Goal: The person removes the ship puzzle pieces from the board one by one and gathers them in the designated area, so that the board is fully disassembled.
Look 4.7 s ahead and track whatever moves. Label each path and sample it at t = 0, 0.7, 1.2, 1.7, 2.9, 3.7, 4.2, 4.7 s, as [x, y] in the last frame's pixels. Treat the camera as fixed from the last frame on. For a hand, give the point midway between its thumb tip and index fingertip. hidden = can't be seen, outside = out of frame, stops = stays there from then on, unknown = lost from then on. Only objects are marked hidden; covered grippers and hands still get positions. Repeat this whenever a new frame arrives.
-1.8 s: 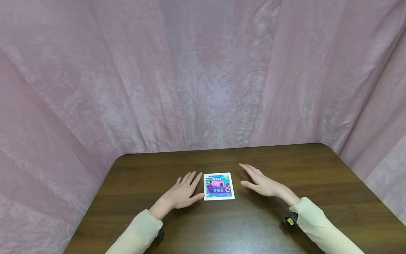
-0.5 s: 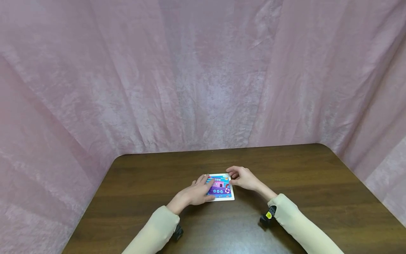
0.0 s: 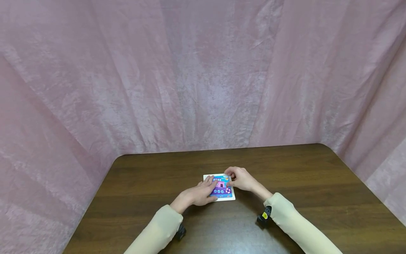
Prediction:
blue corner puzzle piece with white and yellow patch: [226, 179] [227, 179] [226, 179] [226, 178] [228, 176] [236, 176] [240, 176] [245, 176]
right hand: [224, 179] [224, 181] [223, 180] [224, 174] [228, 172] [236, 172] [239, 171] [244, 171]

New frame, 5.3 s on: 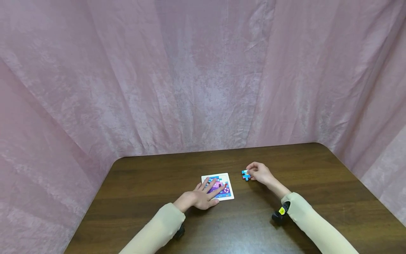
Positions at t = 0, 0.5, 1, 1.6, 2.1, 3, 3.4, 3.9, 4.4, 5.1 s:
right hand: [245, 170] [246, 170] [246, 170] [246, 172] [246, 172] [240, 170] [234, 172] [228, 177] [222, 178] [221, 180]

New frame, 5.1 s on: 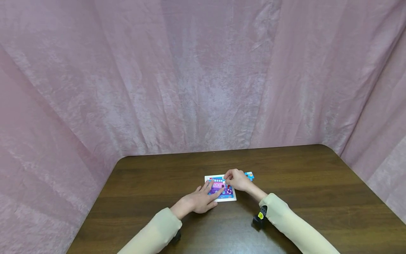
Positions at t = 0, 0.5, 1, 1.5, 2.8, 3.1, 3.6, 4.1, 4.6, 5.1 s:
blue and pink puzzle piece with ship windows: [218, 181] [218, 181] [218, 180] [219, 180] [219, 179] [219, 179] [223, 175] [232, 174] [238, 176] [244, 173]
right hand: [224, 180] [223, 179] [222, 179] [222, 178] [221, 179] [221, 178] [225, 175] [235, 173] [240, 173] [247, 170]

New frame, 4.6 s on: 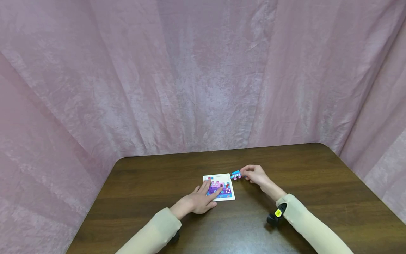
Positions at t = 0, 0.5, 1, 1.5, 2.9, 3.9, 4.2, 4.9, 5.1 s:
blue and pink puzzle piece with ship windows: [236, 175] [242, 173] [248, 172] [252, 171] [259, 174] stops
right hand: [239, 172] [245, 170] [250, 168] [255, 168] [263, 171] [251, 169] [248, 171] [239, 173] [236, 175]

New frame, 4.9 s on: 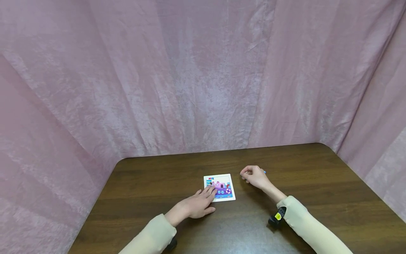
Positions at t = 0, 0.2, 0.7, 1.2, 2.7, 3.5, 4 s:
right hand: [239, 174] [236, 176] [228, 176] [218, 176] [212, 177] stops

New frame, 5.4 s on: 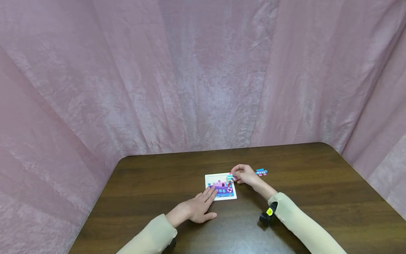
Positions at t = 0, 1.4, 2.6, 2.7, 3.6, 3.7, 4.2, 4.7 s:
teal and white corner puzzle piece with red label: [231, 178] [244, 176] [259, 170] [261, 170] [272, 171] [273, 171] [272, 171] hidden
right hand: [230, 172] [242, 171] [258, 165] [260, 165] [272, 166] [272, 166] [270, 168] [268, 163]

